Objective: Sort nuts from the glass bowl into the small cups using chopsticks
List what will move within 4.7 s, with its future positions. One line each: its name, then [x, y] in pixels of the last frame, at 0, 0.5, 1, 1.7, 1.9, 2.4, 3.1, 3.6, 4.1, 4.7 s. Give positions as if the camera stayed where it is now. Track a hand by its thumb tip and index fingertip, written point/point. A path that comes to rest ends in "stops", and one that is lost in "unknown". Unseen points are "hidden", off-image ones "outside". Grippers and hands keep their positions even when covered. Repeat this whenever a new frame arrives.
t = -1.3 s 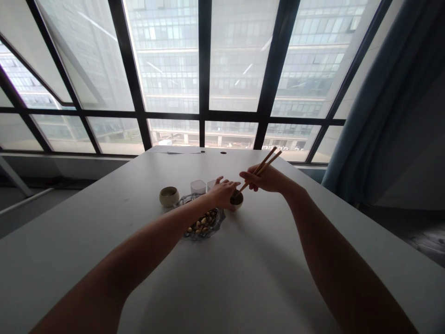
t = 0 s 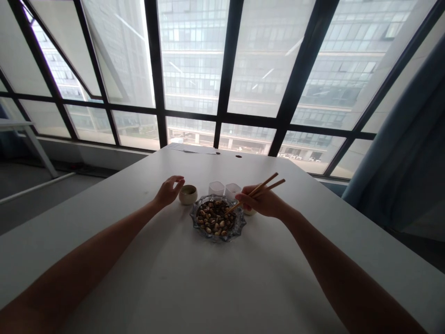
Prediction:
pair of wooden chopsticks: [256, 193] [256, 189] [277, 178] [278, 180] [282, 179] [257, 192] [264, 185] [278, 181] [281, 179] [255, 186]
round cream ceramic cup: [188, 195] [188, 195] [188, 195] [188, 195] [188, 195] [189, 193] [184, 188] [197, 183] stops
left hand: [184, 180]/[184, 180] [184, 185]/[188, 190] [184, 185]/[186, 193] [185, 186]/[187, 192] [186, 185]/[188, 192] [190, 193]/[189, 184] [192, 198]/[188, 183] [202, 187]/[198, 175] [217, 189]/[221, 173] [220, 191]/[222, 172]
right hand: [234, 196]/[244, 206] [237, 186]/[244, 200] [255, 175]/[264, 189] [256, 178]/[266, 192] [255, 172]/[259, 188] [238, 190]/[246, 203] [252, 172]/[251, 187] [268, 166]/[263, 181] [272, 164]/[266, 179] [244, 178]/[241, 186]

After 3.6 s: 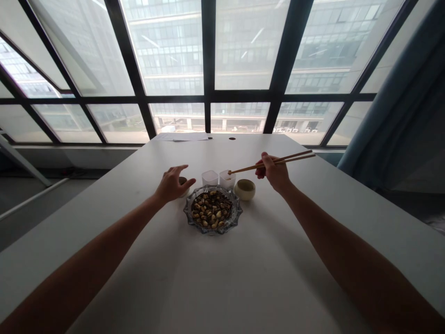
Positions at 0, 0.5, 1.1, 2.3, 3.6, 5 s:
pair of wooden chopsticks: [273, 163] [276, 162] [249, 173] [241, 188] [270, 166] [252, 182]
round cream ceramic cup: [183, 186] [183, 186] [183, 186] [176, 186] [169, 189] [170, 188]
left hand: [195, 180]/[188, 167] [210, 179]/[213, 161] [213, 181]/[213, 161] [182, 183]/[178, 175] [186, 191]/[179, 175] [186, 190]/[181, 177]
right hand: [260, 149]/[258, 165] [265, 146]/[260, 163] [235, 165]/[234, 174] [221, 185]/[228, 200] [250, 153]/[249, 167] [231, 181]/[244, 192]

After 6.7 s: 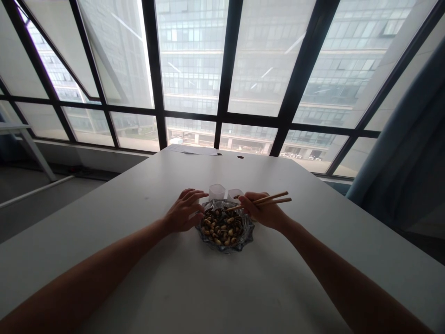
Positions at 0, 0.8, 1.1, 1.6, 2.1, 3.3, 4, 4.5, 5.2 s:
pair of wooden chopsticks: [258, 203] [266, 193] [266, 191] [221, 192] [247, 205] [288, 190] [281, 188] [270, 197] [268, 199]
left hand: [202, 216]/[204, 215] [195, 205]/[188, 185] [195, 203]/[192, 185] [199, 208]/[195, 187] [199, 210]/[195, 188] [237, 198]/[234, 182] [242, 197]/[242, 177] [238, 194]/[234, 183] [195, 200]/[189, 188]
right hand: [239, 198]/[247, 212] [253, 182]/[251, 197] [258, 177]/[254, 192] [204, 188]/[210, 198] [230, 199]/[233, 213] [274, 179]/[269, 191] [266, 181]/[265, 190] [258, 187]/[258, 204] [253, 192]/[255, 207]

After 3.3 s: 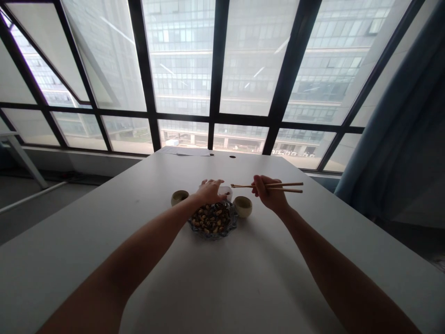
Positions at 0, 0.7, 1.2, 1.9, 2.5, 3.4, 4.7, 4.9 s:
pair of wooden chopsticks: [268, 186] [262, 185] [250, 194] [250, 196] [248, 196] [268, 184] [269, 184] [255, 192]
left hand: [225, 197]/[223, 182] [230, 195]/[229, 176] [225, 193]/[222, 182] [184, 200]/[179, 189] [184, 203]/[178, 191] [195, 196]/[188, 183] [231, 197]/[229, 181] [223, 193]/[221, 181]
right hand: [254, 177]/[253, 189] [247, 179]/[248, 188] [239, 186]/[241, 201] [234, 190]/[239, 204] [234, 191]/[239, 205] [260, 170]/[255, 186] [255, 173]/[251, 190] [238, 187]/[241, 202]

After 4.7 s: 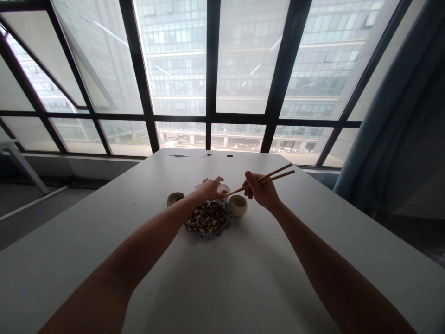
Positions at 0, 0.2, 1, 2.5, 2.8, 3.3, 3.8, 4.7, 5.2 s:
pair of wooden chopsticks: [260, 182] [247, 191] [239, 195] [233, 200] [236, 199] [236, 198] [242, 190] [225, 196] [222, 209]
left hand: [226, 196]/[224, 181] [218, 192]/[216, 181] [183, 204]/[175, 189] stops
right hand: [245, 172]/[244, 188] [229, 186]/[234, 201] [223, 193]/[233, 205] [218, 198]/[226, 208] [221, 194]/[229, 206] [220, 193]/[227, 206] [235, 178]/[234, 191] [210, 189]/[214, 201] [205, 208]/[215, 217]

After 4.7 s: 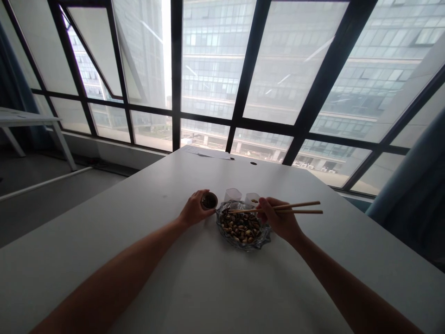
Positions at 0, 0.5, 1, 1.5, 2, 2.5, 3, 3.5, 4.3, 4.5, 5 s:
pair of wooden chopsticks: [275, 210] [271, 223] [274, 219] [277, 215] [274, 216] [275, 212] [299, 204] [303, 200] [295, 208] [283, 217] [288, 208]
left hand: [214, 209]/[210, 192] [214, 208]/[209, 191] [214, 205]/[206, 190] [215, 204]/[206, 191] [215, 204]/[206, 191] [214, 204]/[205, 190] [237, 199]/[232, 183] [235, 198]/[239, 181] [242, 201]/[239, 188] [238, 202]/[235, 191] [212, 202]/[211, 193]
right hand: [259, 199]/[258, 212] [252, 218]/[259, 230] [257, 213]/[260, 227] [260, 208]/[262, 221] [258, 211]/[261, 223] [264, 202]/[262, 214] [286, 192]/[279, 203] [297, 187]/[286, 197] [287, 193]/[281, 211] [272, 203]/[274, 223] [275, 197]/[269, 210]

